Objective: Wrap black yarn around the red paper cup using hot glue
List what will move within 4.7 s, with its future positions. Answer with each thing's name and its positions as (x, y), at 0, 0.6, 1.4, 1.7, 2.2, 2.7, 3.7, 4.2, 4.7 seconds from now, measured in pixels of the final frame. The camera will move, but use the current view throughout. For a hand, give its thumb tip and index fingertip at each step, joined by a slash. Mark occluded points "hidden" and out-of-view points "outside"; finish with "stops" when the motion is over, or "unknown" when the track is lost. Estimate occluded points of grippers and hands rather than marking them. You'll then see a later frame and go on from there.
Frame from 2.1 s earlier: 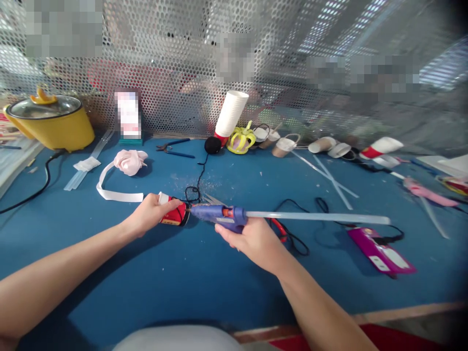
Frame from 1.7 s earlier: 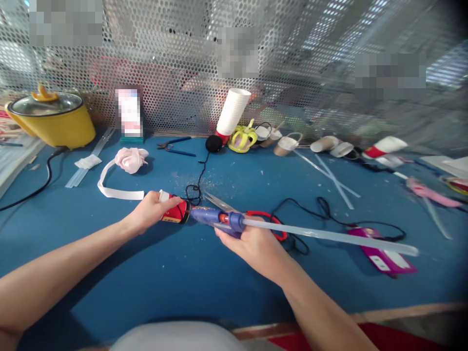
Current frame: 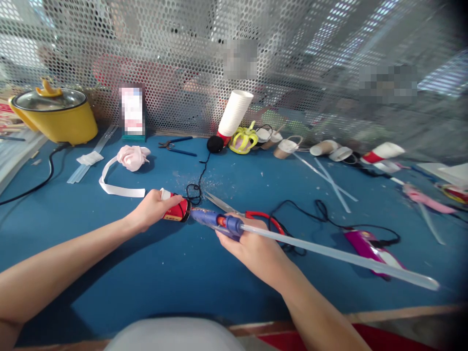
blue hot glue gun: (221, 224) (222, 216) (220, 211) (219, 210) (222, 214) (222, 223) (221, 225) (222, 218) (220, 210)
right hand: (222, 228)/(220, 231) (223, 222)/(219, 226) (220, 218)/(217, 220) (219, 217)/(216, 218) (223, 219)/(218, 222) (226, 227)/(221, 231) (225, 230)/(219, 234) (227, 226)/(220, 230) (220, 219)/(217, 219)

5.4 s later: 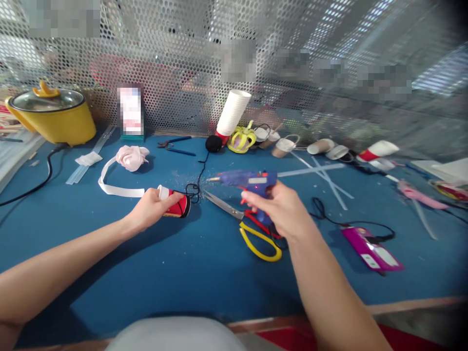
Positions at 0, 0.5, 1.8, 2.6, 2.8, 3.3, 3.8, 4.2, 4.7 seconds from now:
red paper cup: (174, 203) (173, 196) (180, 210) (182, 214) (183, 214) (184, 213) (183, 212) (187, 223) (181, 206)
blue hot glue gun: (247, 183) (239, 176) (244, 179) stops
black yarn: (197, 184) (197, 184) (199, 186) (199, 188) (198, 188) (196, 189) (195, 191) (197, 189) (206, 190)
left hand: (182, 194)/(166, 208) (181, 189)/(165, 204) (191, 201)/(185, 211) (191, 208)/(187, 218) (190, 210)/(186, 222) (190, 213)/(182, 226) (188, 213)/(178, 226) (192, 228)/(173, 240) (187, 207)/(181, 219)
right hand: (240, 192)/(246, 189) (238, 175)/(245, 184) (197, 186)/(198, 192) (197, 184)/(199, 192) (195, 186)/(197, 194) (192, 190)/(194, 198) (190, 192)/(195, 200) (193, 188)/(194, 195) (210, 187)/(210, 191)

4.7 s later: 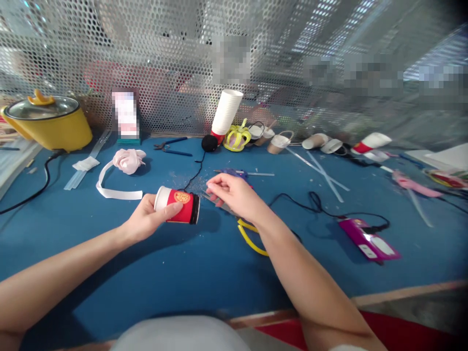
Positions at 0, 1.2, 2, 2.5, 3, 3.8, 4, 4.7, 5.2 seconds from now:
red paper cup: (178, 206) (186, 242) (185, 263) (177, 221) (176, 208) stops
blue hot glue gun: (237, 175) (237, 175) (237, 175) (237, 175) (237, 176) (219, 201) (220, 204) (220, 206) (218, 202)
black yarn: (203, 189) (179, 189) (175, 164) (181, 174) stops
left hand: (183, 206)/(178, 218) (200, 225)/(185, 242) (201, 247)/(190, 261) (186, 206)/(176, 223) (180, 194)/(176, 212) (177, 195)/(174, 212) (178, 195)/(173, 212) (178, 195)/(172, 212) (179, 197)/(166, 214)
right hand: (206, 186)/(207, 189) (176, 167)/(167, 182) (165, 143)/(170, 153) (188, 169)/(194, 183) (241, 186)/(242, 183) (218, 215)/(223, 223) (220, 217)/(221, 223) (219, 220)/(217, 222) (218, 214)/(218, 218)

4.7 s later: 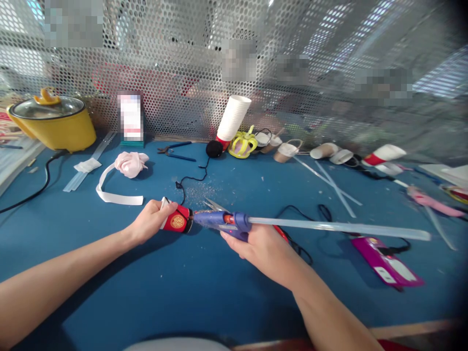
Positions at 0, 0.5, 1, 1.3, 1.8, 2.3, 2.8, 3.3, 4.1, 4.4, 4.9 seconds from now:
blue hot glue gun: (226, 222) (225, 216) (226, 217) (221, 212) (224, 217) (225, 223) (225, 226) (225, 217) (229, 216) (231, 215) (247, 177)
left hand: (180, 203)/(173, 221) (181, 205)/(166, 223) (181, 205)/(166, 223) (181, 205)/(164, 222) (181, 205)/(166, 223) (180, 204)/(166, 222) (180, 204)/(168, 222) (182, 208)/(163, 223) (181, 205)/(173, 224) (180, 201)/(175, 219) (176, 200)/(172, 219)
right hand: (223, 233)/(220, 235) (222, 227)/(222, 230) (223, 228)/(222, 230) (219, 222)/(219, 226) (222, 228)/(223, 232) (226, 230)/(216, 220) (226, 234)/(222, 232) (224, 228)/(224, 233) unknown

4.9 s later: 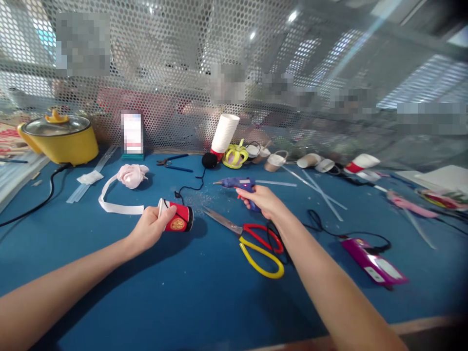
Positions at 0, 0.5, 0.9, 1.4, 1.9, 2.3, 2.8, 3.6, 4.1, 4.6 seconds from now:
red paper cup: (176, 216) (179, 220) (175, 220) (181, 226) (182, 227) (183, 228) (183, 230) (177, 212) (179, 212) (180, 216)
black yarn: (186, 187) (186, 187) (180, 203) (197, 200) (199, 203) (197, 204) (191, 206) (193, 190) (193, 190) (189, 188)
left hand: (176, 206)/(172, 225) (180, 216)/(167, 234) (186, 231)/(174, 245) (185, 215)/(171, 234) (186, 217)/(173, 237) (187, 224)/(174, 243) (186, 227)/(167, 248) (178, 209)/(180, 225) (177, 196)/(185, 205) (189, 225)/(184, 231)
right hand: (234, 188)/(241, 196) (209, 193)/(214, 201) (187, 223)/(185, 226) (198, 200)/(196, 196) (201, 201)/(196, 198) (198, 206)/(191, 204) (195, 212)/(189, 208) (202, 196)/(203, 209) (198, 218)/(203, 224) (200, 228)/(184, 209)

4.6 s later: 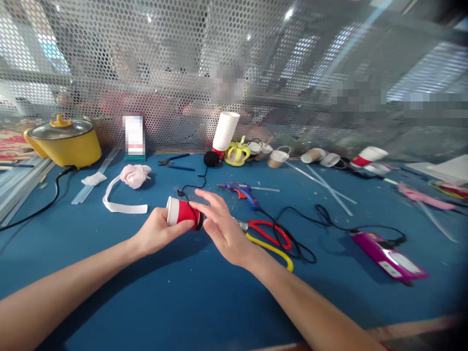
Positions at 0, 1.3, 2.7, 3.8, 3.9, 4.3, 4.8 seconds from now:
red paper cup: (184, 214) (180, 213) (175, 206) (174, 205) (175, 204) (175, 208) (177, 209)
blue hot glue gun: (240, 190) (247, 176) hidden (222, 229) (222, 229) (228, 222) (229, 219)
left hand: (193, 222)/(188, 229) (188, 215)/(172, 226) (184, 210)/(166, 222) (183, 204)/(169, 217) (182, 205)/(169, 217) (184, 212)/(167, 225) (185, 216)/(166, 228)
right hand: (204, 223)/(188, 206) (248, 190)/(249, 182) unknown

